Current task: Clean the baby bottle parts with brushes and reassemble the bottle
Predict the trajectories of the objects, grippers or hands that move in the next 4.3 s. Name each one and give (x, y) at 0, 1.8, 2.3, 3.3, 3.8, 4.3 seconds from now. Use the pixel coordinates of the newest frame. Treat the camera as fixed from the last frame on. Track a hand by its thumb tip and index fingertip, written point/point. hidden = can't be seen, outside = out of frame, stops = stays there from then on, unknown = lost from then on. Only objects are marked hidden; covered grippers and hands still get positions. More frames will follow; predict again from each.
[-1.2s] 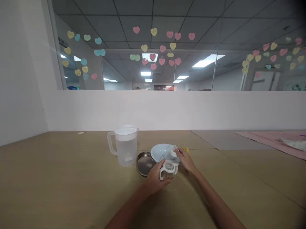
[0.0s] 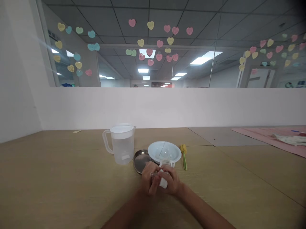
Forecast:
white bottle collar ring: (163, 182) (168, 176) (162, 174) (178, 152) (177, 151) hidden
clear nipple with weighted straw: (155, 176) (146, 157) hidden hidden hidden hidden
left hand: (158, 176)/(162, 176) (142, 151)/(149, 162) (152, 162)/(159, 168) (118, 151)/(112, 148) (109, 152)/(105, 150) unknown
right hand: (159, 181)/(157, 174) (159, 173)/(158, 175) (157, 173)/(155, 169) (173, 152)/(173, 149) (174, 152)/(175, 147) (174, 154)/(173, 153)

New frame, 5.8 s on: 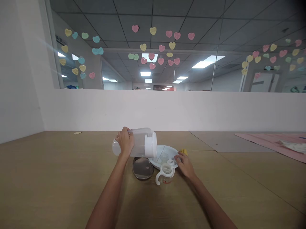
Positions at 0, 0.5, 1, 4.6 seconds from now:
translucent plastic pitcher: (136, 143) (135, 137) (142, 143) (122, 147)
left hand: (129, 134)/(130, 131) (121, 130)/(119, 129) (129, 130)/(128, 126) (103, 128)/(90, 122)
right hand: (177, 157)/(175, 158) (167, 165)/(163, 160) (163, 173)/(160, 164) (187, 160)/(189, 163)

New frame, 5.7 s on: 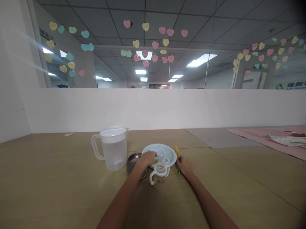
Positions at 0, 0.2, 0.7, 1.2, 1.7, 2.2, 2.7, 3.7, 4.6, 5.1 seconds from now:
yellow sponge brush with green handle: (177, 155) (177, 155) (177, 155) (177, 155) (177, 155) (177, 155) (196, 145) (163, 153) (174, 143) (173, 143)
clear nipple with weighted straw: hidden hidden hidden hidden hidden hidden (156, 150) (159, 130) (143, 141) (139, 152)
left hand: (156, 162)/(157, 158) (155, 163)/(157, 162) (158, 163)/(158, 163) (158, 162)/(158, 161) (158, 164)/(161, 160) (156, 164)/(159, 160) (155, 144)/(158, 146) (158, 130)/(161, 131) (144, 140)/(144, 147) unknown
right hand: (177, 159)/(178, 163) (176, 161)/(177, 163) (176, 162)/(177, 164) (176, 161)/(177, 163) (175, 161)/(177, 163) (176, 162)/(176, 163) (191, 153)/(191, 152) (173, 161)/(171, 157) (182, 155)/(180, 152) (181, 155)/(179, 153)

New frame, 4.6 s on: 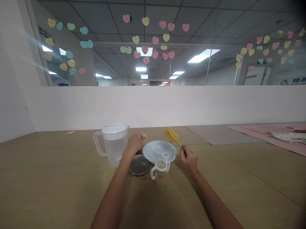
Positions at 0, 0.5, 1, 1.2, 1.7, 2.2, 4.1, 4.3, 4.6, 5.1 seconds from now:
clear nipple with weighted straw: (143, 137) (139, 147) (134, 156) stops
clear dome bottle cap: (158, 153) (158, 153) (158, 153) (158, 153) hidden hidden hidden hidden hidden (162, 137)

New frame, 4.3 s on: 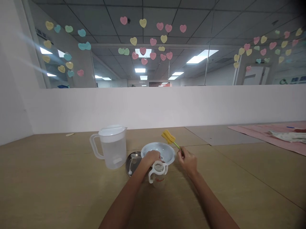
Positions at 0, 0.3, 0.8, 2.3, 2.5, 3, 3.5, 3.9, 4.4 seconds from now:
yellow sponge brush with green handle: (172, 140) (172, 140) (173, 141) (170, 140) (171, 139) (170, 140) (169, 149) (174, 152) (170, 145)
clear dome bottle cap: hidden hidden (159, 139) hidden hidden (155, 143) (153, 132) (156, 141) (139, 137)
left hand: (163, 164)/(160, 161) (164, 160)/(160, 159) (163, 141)/(160, 138) (168, 153)/(165, 150) (165, 156)/(162, 155) (156, 145)/(156, 143) (156, 131)/(158, 129) (161, 152)/(170, 140) (143, 145)/(146, 138)
right hand: (181, 151)/(179, 150) (181, 152)/(180, 150) (180, 153)/(179, 151) (179, 149)/(177, 149) (179, 148)/(177, 148) (178, 150)/(177, 149) (174, 153)/(177, 155) (176, 155)/(177, 157) (174, 152)/(178, 157)

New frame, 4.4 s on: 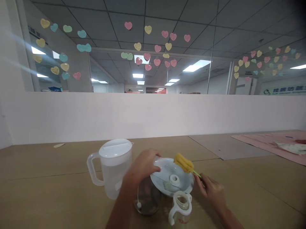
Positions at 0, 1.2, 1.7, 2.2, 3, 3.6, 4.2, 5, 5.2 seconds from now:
yellow sponge brush with green handle: (188, 167) (192, 160) (192, 160) (194, 159) (192, 160) stops
clear dome bottle cap: (157, 161) (147, 190) (149, 185) (149, 185) (149, 185) hidden hidden hidden hidden
thin wire straw brush: (165, 185) (165, 185) (165, 185) hidden hidden hidden hidden (183, 180) (183, 178)
left hand: (159, 170)/(161, 159) (146, 199)/(148, 186) unknown
right hand: (196, 177)/(200, 183) (201, 173)/(203, 181) stops

